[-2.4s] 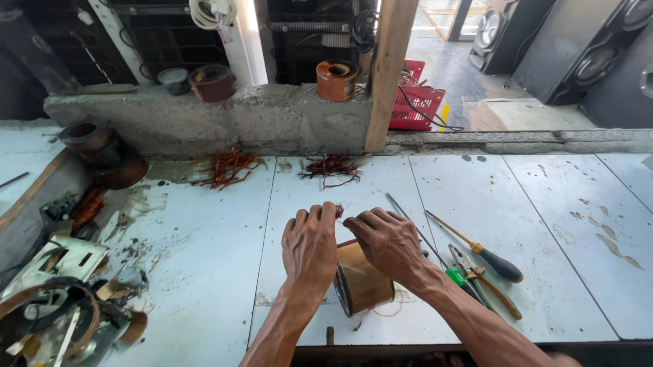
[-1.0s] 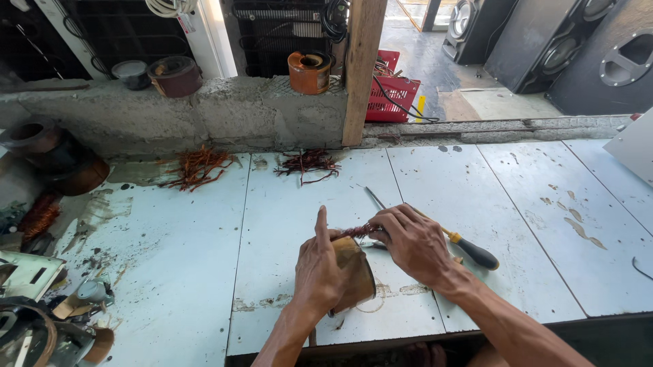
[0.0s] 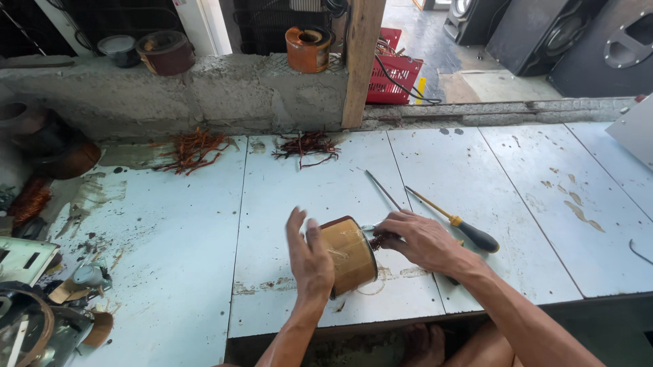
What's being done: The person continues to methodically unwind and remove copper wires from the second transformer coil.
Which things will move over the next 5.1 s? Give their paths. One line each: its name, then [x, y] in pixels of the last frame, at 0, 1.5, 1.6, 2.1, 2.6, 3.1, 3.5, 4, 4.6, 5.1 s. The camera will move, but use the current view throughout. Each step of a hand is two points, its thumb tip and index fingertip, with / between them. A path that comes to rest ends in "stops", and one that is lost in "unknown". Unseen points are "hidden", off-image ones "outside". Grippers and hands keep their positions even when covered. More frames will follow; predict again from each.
tan tape-wrapped toroidal transformer coil: [346, 255] [351, 254] [351, 252] [347, 254] [356, 253] [340, 256] [346, 252] [342, 263] [334, 261] [342, 264]
coiled bundle of copper wire: [379, 242] [313, 261] [314, 260] [312, 265] [295, 277] [246, 240] [268, 226] [300, 250] [291, 215] [296, 231]
left hand: [311, 219]/[298, 206] [325, 260]/[313, 255] [329, 263]/[316, 259] [329, 274]/[326, 255] [298, 284]/[299, 268] [245, 252]/[257, 239] [265, 245]/[266, 232] [286, 258]/[283, 228] [281, 230]/[273, 199] [283, 228]/[287, 222]
right hand: [380, 244]/[377, 236] [361, 263]/[349, 240] [365, 257]/[352, 240] [369, 241]/[355, 235] [383, 229]/[375, 247] [298, 255]/[283, 225] [284, 254]/[280, 251] [301, 222]/[293, 228] [312, 220]/[316, 215] [300, 239]/[300, 218]

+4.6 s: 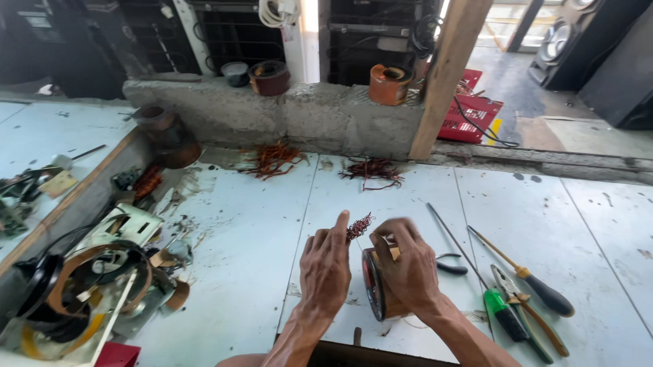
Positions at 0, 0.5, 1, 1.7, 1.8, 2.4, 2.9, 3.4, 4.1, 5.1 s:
coiled bundle of copper wire: [355, 230] [358, 246] [354, 263] [416, 183] [428, 183] [488, 274] [463, 236] [466, 292] [435, 273] [439, 274]
left hand: [343, 242]/[343, 213] [348, 240]/[349, 236] [380, 280]/[351, 265] [388, 278]/[384, 270] [389, 277]/[385, 269] [388, 277]/[387, 270] [389, 277]/[387, 268] [387, 276]/[384, 268] [381, 273]/[354, 274] [372, 275]/[376, 274]
right hand: [375, 238]/[379, 235] [360, 254]/[363, 235] [364, 265]/[364, 250] [424, 195]/[423, 168] [439, 193]/[442, 159] [495, 267]/[482, 279] [464, 243]/[459, 236] [471, 275]/[462, 290] [439, 276]/[435, 269] [445, 282]/[437, 270]

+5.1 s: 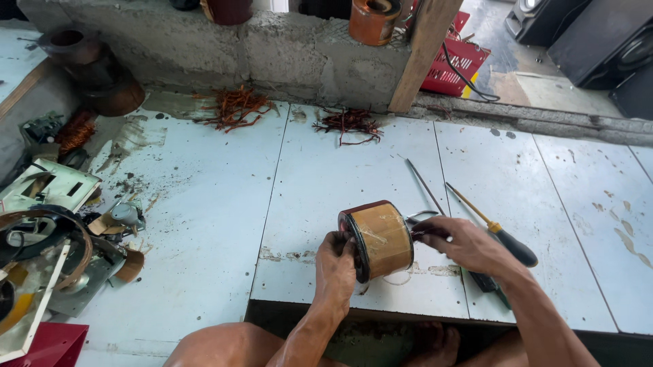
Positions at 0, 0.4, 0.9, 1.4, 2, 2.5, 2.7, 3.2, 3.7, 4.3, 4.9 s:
tan tape-wrapped toroidal transformer coil: [377, 241] [376, 240] [377, 240] [363, 251] [366, 247] [376, 245] [374, 245] [381, 242] [382, 245] [382, 245] [378, 252]
coiled bundle of copper wire: [419, 233] [387, 237] [343, 242] [324, 240] [316, 225] [326, 232] [331, 252] [314, 205] [328, 207] [346, 186] [351, 187]
left hand: [353, 238]/[356, 237] [343, 249]/[343, 234] [340, 249]/[343, 240] [312, 219]/[309, 211] [326, 226]/[325, 215] [328, 242]/[323, 230] [333, 262]/[341, 250] [318, 209]/[309, 204] [324, 194]/[327, 196] [342, 196]/[339, 189] [333, 192]/[354, 203]
right hand: [426, 241]/[417, 229] [398, 243]/[389, 245] [398, 229]/[388, 232] [350, 234]/[334, 204] [337, 213]/[328, 208] [341, 220]/[332, 231] [335, 224]/[331, 230] [338, 214]/[329, 204] [345, 204]/[332, 179] [349, 193]/[337, 181] [372, 202]/[357, 199]

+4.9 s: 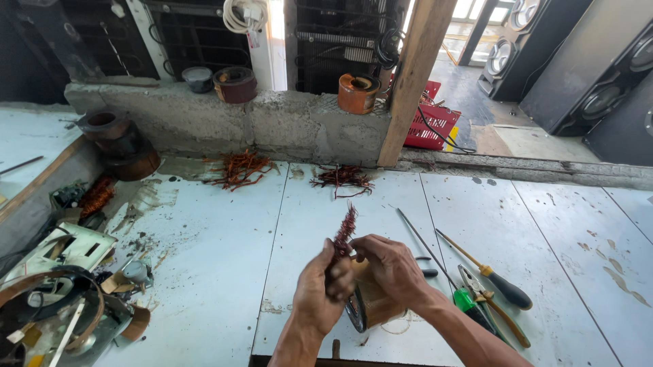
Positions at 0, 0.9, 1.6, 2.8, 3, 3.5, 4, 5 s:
coiled bundle of copper wire: [344, 236] [364, 234] [385, 244] [405, 265] [410, 284] [379, 287] [346, 291] [345, 294]
left hand: [328, 241]/[347, 251] [359, 239]/[356, 249] [382, 257]/[378, 240] [343, 288]/[349, 283] [345, 287]/[355, 279] [343, 286]/[355, 289] [352, 302]/[345, 279] [359, 299]/[359, 284]
right hand: [364, 249]/[351, 247] [378, 252]/[384, 219] [400, 237]/[387, 227] [410, 263]/[404, 261] [404, 275]/[410, 297] [396, 284]/[384, 277] [380, 289]/[370, 282] [392, 279]/[386, 286]

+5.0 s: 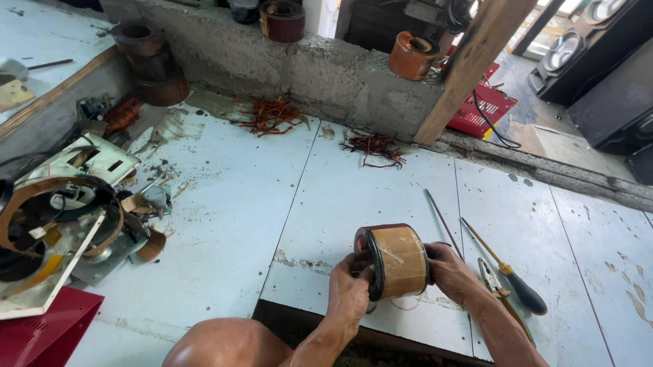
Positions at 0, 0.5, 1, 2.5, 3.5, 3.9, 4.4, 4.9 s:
tan tape-wrapped toroidal transformer coil: [392, 261] [391, 260] [390, 260] [406, 255] [401, 261] [395, 262] stops
coiled bundle of copper wire: [361, 259] [362, 258] [358, 258] [342, 208] [353, 215] [360, 219] [362, 219] [354, 209]
left hand: [375, 266]/[377, 253] [354, 262]/[355, 260] [366, 264]/[366, 261] [342, 215]/[333, 201] [353, 225]/[337, 205] [347, 210]/[352, 232] [348, 214]/[350, 229] [338, 205]/[359, 221]
right hand: [409, 255]/[400, 261] [410, 255]/[400, 252] [413, 253]/[408, 273] [352, 216]/[356, 192] [369, 218]/[373, 203] [379, 209]/[368, 201] [397, 203]/[395, 182] [383, 207]/[377, 185]

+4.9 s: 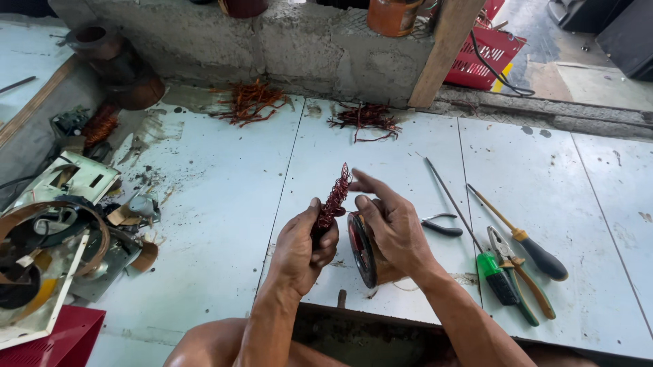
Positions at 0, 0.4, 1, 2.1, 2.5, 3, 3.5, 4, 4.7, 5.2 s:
tan tape-wrapped toroidal transformer coil: [377, 251] [378, 250] [377, 252] [392, 249] [393, 251] [393, 252] [391, 246] [391, 246] [385, 245] [384, 245]
coiled bundle of copper wire: [333, 202] [345, 205] [355, 200] [391, 191] [399, 196] [407, 207] [429, 203] [427, 213] [429, 239] hidden
left hand: [315, 199]/[340, 214] [327, 204]/[351, 226] [332, 199]/[344, 233] [371, 205]/[364, 189] [385, 209]/[388, 200] [393, 218]/[396, 198] [387, 215]/[370, 185] [382, 216]/[374, 192] [356, 248]/[357, 236] [361, 245]/[357, 235]
right hand: [360, 197]/[353, 172] [341, 216]/[344, 204] [368, 205]/[385, 165] [390, 198]/[391, 183] [405, 220]/[394, 170] [423, 200]/[412, 192] [435, 208]/[437, 201] [424, 221]/[425, 219] [415, 242]/[414, 254] [400, 236]/[394, 235]

